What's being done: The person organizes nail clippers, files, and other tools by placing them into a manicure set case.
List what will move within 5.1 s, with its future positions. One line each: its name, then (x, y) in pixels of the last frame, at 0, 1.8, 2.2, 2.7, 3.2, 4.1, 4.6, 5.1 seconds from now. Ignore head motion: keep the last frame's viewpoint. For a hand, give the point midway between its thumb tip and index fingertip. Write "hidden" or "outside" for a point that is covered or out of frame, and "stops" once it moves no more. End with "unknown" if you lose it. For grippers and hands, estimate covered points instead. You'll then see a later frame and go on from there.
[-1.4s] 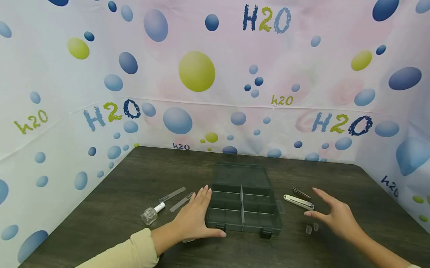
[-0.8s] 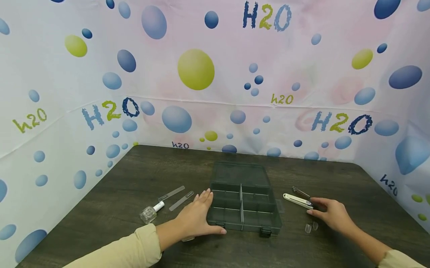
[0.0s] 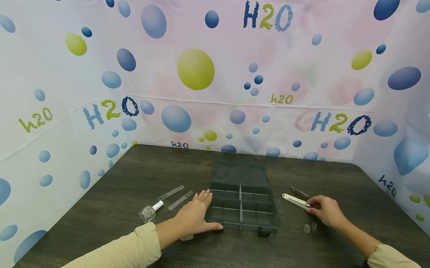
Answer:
large cream nail clipper: (296, 201) (255, 191) (255, 194) stops
right hand: (307, 209) (265, 193) (263, 197) (264, 196) (285, 183) (305, 196) (306, 199) (303, 196)

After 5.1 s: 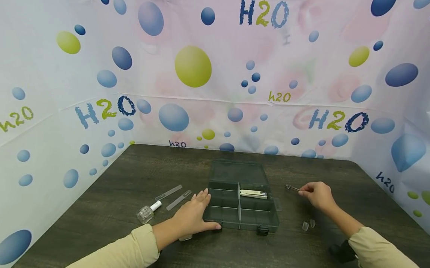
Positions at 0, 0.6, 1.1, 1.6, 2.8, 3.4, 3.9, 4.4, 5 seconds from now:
small metal nail clipper: (294, 188) (279, 185) (261, 190) (250, 196) stops
clear plastic nail tip: (305, 226) (305, 226) (305, 226) (305, 226) (305, 226) (305, 226) (305, 226) (304, 225) (294, 211)
right hand: (301, 194) (285, 190) (268, 194) (257, 199) (278, 201) (305, 220) (305, 228) (305, 229) (296, 214)

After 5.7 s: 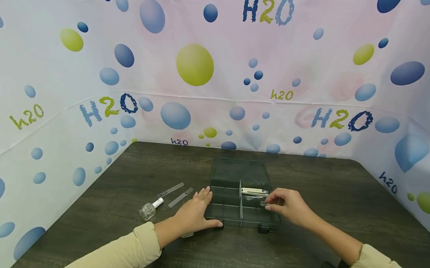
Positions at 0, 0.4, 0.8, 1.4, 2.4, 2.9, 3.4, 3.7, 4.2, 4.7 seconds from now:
clear plastic nail tip: (264, 205) (250, 214) stops
clear plastic nail tip: (314, 221) (314, 221) (314, 221) (314, 221) (314, 221) (314, 221) (314, 221) (314, 222) (310, 218) (299, 212)
right hand: (265, 208) (251, 216) (250, 219) (263, 202) (318, 212) (317, 224) (313, 223) (315, 224) (312, 222) (301, 215)

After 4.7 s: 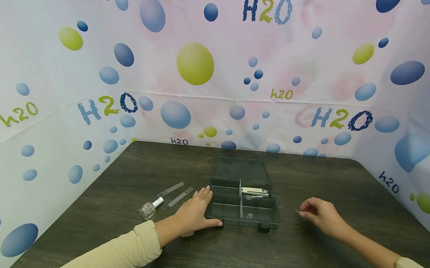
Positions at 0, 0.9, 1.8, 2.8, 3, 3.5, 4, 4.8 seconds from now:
clear plastic nail tip: (298, 211) (264, 207) (260, 216) hidden hidden hidden hidden hidden
beige nail polish bottle: (187, 234) (187, 234) (187, 234) (187, 234) (187, 234) (187, 234) (187, 234) (182, 227)
left hand: (216, 208) (217, 208) (217, 208) (217, 208) (216, 208) (206, 198) (188, 216) (177, 234)
right hand: (300, 215) (266, 210) (258, 218) (267, 207) stops

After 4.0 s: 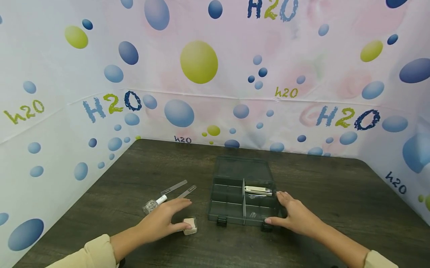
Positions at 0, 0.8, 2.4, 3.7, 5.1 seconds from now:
beige nail polish bottle: (189, 226) (185, 226) (215, 202) (233, 207) (231, 207)
left hand: (191, 215) (180, 232) (208, 206) (225, 210) (217, 198)

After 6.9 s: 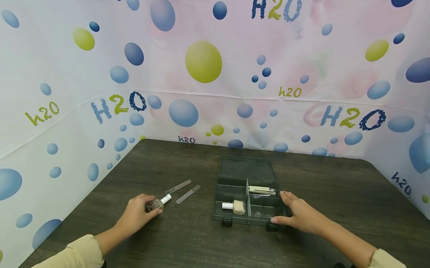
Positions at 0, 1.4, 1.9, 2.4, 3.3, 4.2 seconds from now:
clear nail polish bottle: (157, 205) (182, 198) (198, 198) (220, 199) (229, 210) (227, 214)
left hand: (157, 207) (178, 202) (196, 201) (217, 200) (227, 210) (228, 200)

